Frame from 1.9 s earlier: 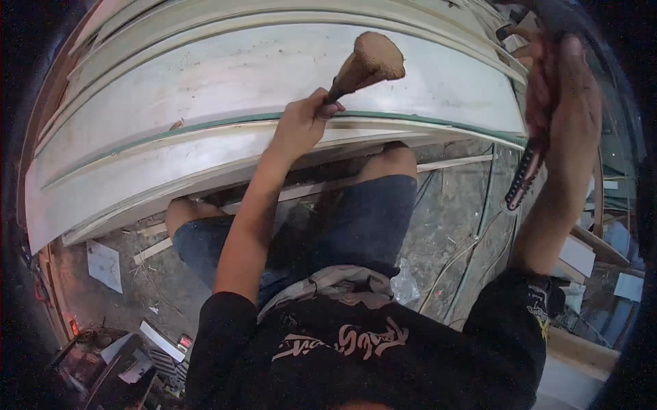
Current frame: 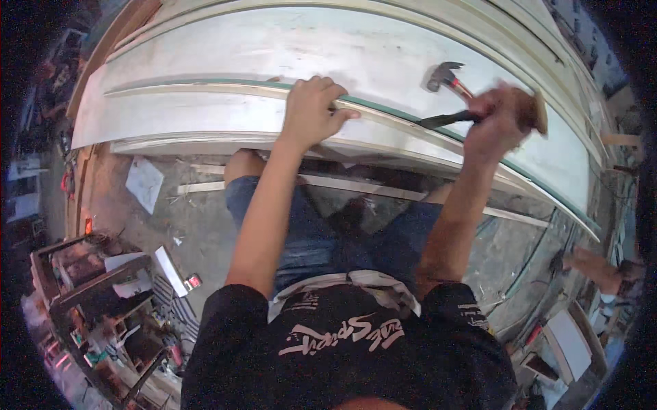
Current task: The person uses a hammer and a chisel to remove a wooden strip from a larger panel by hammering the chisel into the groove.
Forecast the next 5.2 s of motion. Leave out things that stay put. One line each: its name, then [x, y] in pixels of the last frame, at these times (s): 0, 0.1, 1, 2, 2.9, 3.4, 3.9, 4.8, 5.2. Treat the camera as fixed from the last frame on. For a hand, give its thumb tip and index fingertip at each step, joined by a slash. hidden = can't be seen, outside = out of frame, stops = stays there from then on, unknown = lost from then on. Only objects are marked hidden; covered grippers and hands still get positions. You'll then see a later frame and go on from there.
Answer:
chisel with mushroomed wooden handle: [480, 113] [367, 78] [520, 202] [437, 103] [449, 102] [463, 89] [461, 87] [196, 79] [256, 73]
long wooden strip with green edge: [380, 113] [358, 104] [368, 113] [328, 108] [320, 112] [329, 109] [323, 106] [300, 100] [304, 98]
left hand: [361, 112]/[343, 94] [355, 107]/[342, 93] [355, 110]/[341, 84] [251, 92]/[251, 82] [233, 95]/[238, 85] [236, 92]/[240, 84] [241, 92]/[244, 82] [231, 82]/[228, 73] [214, 81]/[204, 79]
right hand: [488, 83]/[491, 95] [377, 71]/[384, 63] [571, 203]/[560, 199] [488, 109]/[424, 42] [471, 66]/[437, 45] [474, 54]/[442, 33] [479, 57]/[446, 34] [244, 16]/[266, 18] [376, 26]/[344, 17]

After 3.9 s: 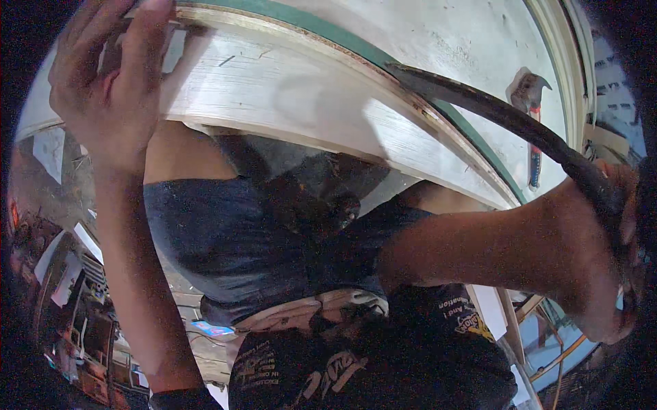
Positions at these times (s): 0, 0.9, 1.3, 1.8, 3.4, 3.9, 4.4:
chisel with mushroomed wooden handle: [565, 154] hidden [606, 134] hidden [549, 113] [530, 135] hidden
long wooden strip with green edge: [359, 56] [351, 21] [336, 17] [343, 28] hidden [315, 39] [342, 30]

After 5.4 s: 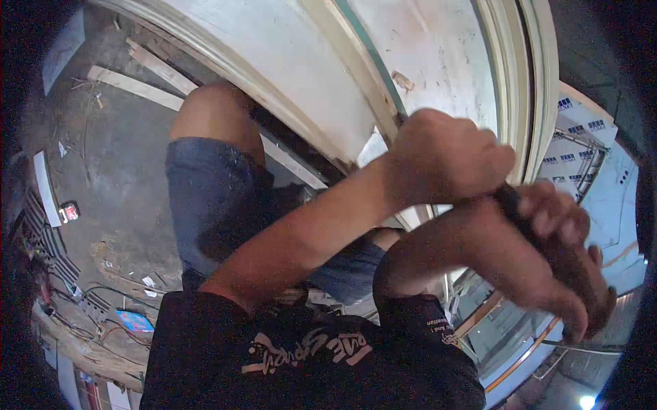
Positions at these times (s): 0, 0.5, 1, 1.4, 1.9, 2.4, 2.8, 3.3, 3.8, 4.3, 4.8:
claw hammer with red and black handle: [470, 196] [467, 195] [522, 216] [573, 277] [595, 293] [573, 283] [565, 284] [476, 156] [473, 156] stops
chisel with mushroomed wooden handle: [510, 200] [508, 135] [508, 124] [514, 113] [515, 131] [509, 144] [506, 142] [508, 132] [561, 280] [538, 146] [515, 189]
long wooden strip with green edge: [388, 97] [388, 97] [388, 97] [388, 97] [388, 97] [388, 97] [388, 97] [388, 97] [376, 92] [380, 113] [384, 102]
left hand: [492, 168]/[482, 161] [473, 112]/[466, 105] [473, 102]/[458, 108] [471, 97]/[460, 101] [476, 102]/[463, 106] [471, 112]/[465, 116] [468, 103]/[460, 108] [482, 136]/[459, 104] [396, 25]/[384, 3] [358, 7]/outside outside
right hand: [569, 343]/[587, 234] [474, 185]/[485, 191] [526, 223]/[528, 220] [571, 288]/[581, 284] [594, 287]/[598, 275] [569, 276]/[577, 270] [561, 265]/[559, 259] [477, 128]/[464, 148] [610, 269]/[593, 193] [633, 202]/[618, 184] [581, 245]/[571, 222]

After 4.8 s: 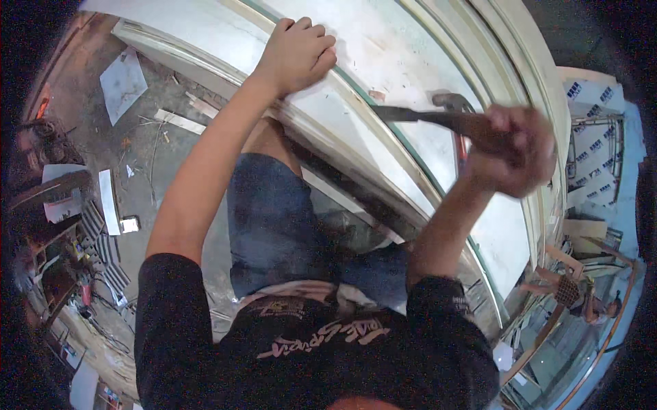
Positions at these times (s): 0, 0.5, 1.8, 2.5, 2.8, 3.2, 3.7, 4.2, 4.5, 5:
claw hammer with red and black handle: [461, 149] [461, 149] [564, 164] [603, 280] [603, 232] [491, 145] [456, 145] stops
chisel with mushroomed wooden handle: [457, 122] [459, 140] [427, 74] [433, 78] [424, 74] [425, 83] [425, 83] [441, 97] [444, 113] [461, 103]
long wooden strip with green edge: [375, 115] [376, 115] [400, 138] [400, 138] [400, 138] [400, 138] [387, 125] [381, 120] [378, 121] [385, 122]
left hand: [332, 43]/[323, 40] [334, 51]/[323, 50] [408, 98]/[389, 84] [414, 100]/[393, 88] [409, 96]/[391, 86] [375, 73]/[379, 58] [354, 58]/[349, 52] [356, 64]/[359, 52] [352, 65]/[356, 51] [358, 59]/[349, 59]
right hand: [551, 143]/[524, 125] [546, 184]/[528, 169] [551, 170]/[544, 167] [593, 260]/[583, 232] [589, 221]/[568, 215] [496, 150]/[481, 169] [465, 140]/[495, 130] [510, 74]/[530, 66] [539, 120]/[539, 102] [536, 81]/[521, 79]

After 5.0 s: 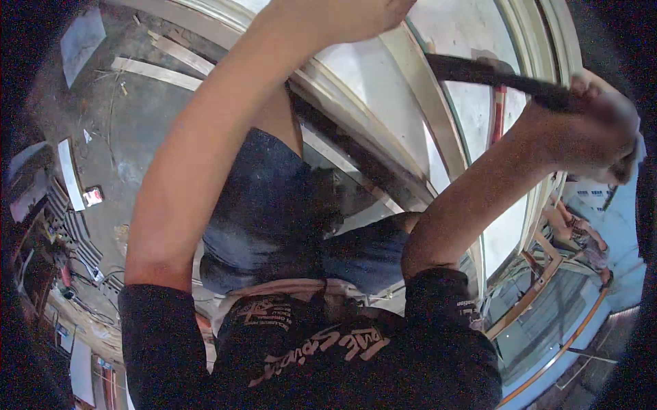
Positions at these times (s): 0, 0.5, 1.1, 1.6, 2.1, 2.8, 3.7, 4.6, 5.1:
claw hammer with red and black handle: [498, 113] [498, 113] [498, 113] [498, 113] [498, 113] [498, 113] [502, 127] hidden [603, 217]
chisel with mushroomed wooden handle: [529, 87] [510, 11] [521, 124] [539, 180] [598, 155] [552, 97] [490, 23] [494, 26] [486, 42]
long wooden strip with green edge: [427, 82] [424, 66] [440, 98] [441, 119] [443, 103] [435, 97] [442, 93] [441, 87] [435, 87]
left hand: outside outside outside [417, 4]/outside [417, 6]/outside [423, 10]/outside [470, 72]/[431, 46] [467, 64]/[433, 42] [455, 66]/[429, 38]

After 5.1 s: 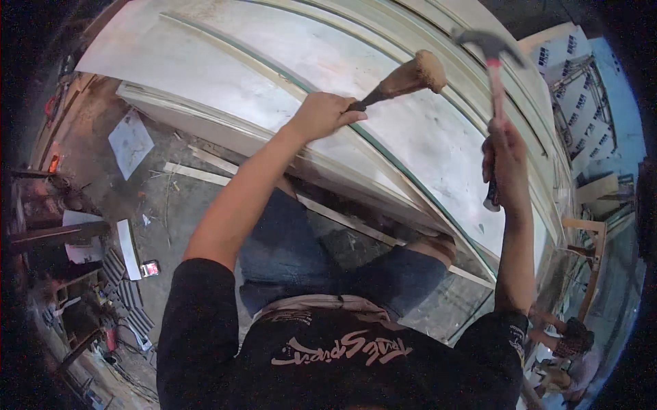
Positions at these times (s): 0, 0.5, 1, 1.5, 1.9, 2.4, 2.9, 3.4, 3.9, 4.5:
claw hammer with red and black handle: [498, 113] [429, 146] [426, 143] [426, 143] [433, 144] [430, 138] [421, 132] [445, 157] [432, 153] [439, 148]
chisel with mushroomed wooden handle: [388, 87] [378, 95] [324, 57] [307, 54] [263, 64] [279, 67] [269, 68] [348, 108] [261, 64] [206, 32]
long wooden strip with green edge: [359, 133] [353, 133] [402, 176] [411, 175] [379, 153] [369, 144] [359, 141] [336, 141] [344, 164] [371, 146]
left hand: [364, 116]/[350, 108] [359, 122]/[346, 115] [329, 94]/[316, 104] [322, 89]/[309, 99] [281, 109]/[283, 105] [299, 91]/[297, 101] [304, 99]/[287, 102] [333, 124]/[324, 111] [289, 62]/[282, 77] [230, 18]/[225, 26]
right hand: [494, 116]/[488, 132] [432, 158]/[443, 162] [466, 218]/[461, 226] [468, 199]/[464, 206] [455, 180]/[460, 190] [456, 175]/[461, 180] [450, 171]/[457, 172] [464, 186]/[469, 180] [458, 190]/[460, 186] [460, 182]/[460, 177]

